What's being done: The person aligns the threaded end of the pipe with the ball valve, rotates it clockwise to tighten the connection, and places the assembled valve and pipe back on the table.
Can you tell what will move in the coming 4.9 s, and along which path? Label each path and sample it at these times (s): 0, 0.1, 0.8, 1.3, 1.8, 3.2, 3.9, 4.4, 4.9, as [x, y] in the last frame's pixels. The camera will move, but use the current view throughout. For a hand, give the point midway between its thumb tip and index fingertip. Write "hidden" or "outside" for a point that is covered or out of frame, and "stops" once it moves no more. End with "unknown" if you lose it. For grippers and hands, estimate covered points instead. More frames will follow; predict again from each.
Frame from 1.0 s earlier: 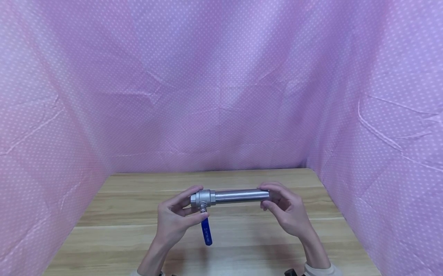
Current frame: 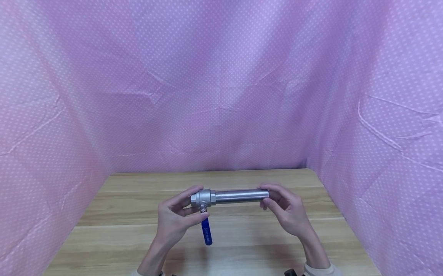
metal ball valve with blue handle: [204, 200] [204, 200] [203, 200] [203, 200] hidden [204, 201] [203, 200] [204, 204] [206, 209]
stainless steel pipe: [242, 196] [242, 196] [242, 196] [242, 197] [241, 196] [243, 197] [240, 197] [238, 201] [236, 207]
right hand: [262, 197] [262, 197] [262, 199] [262, 197] [261, 198] [261, 198] [257, 198] [252, 203] [249, 211]

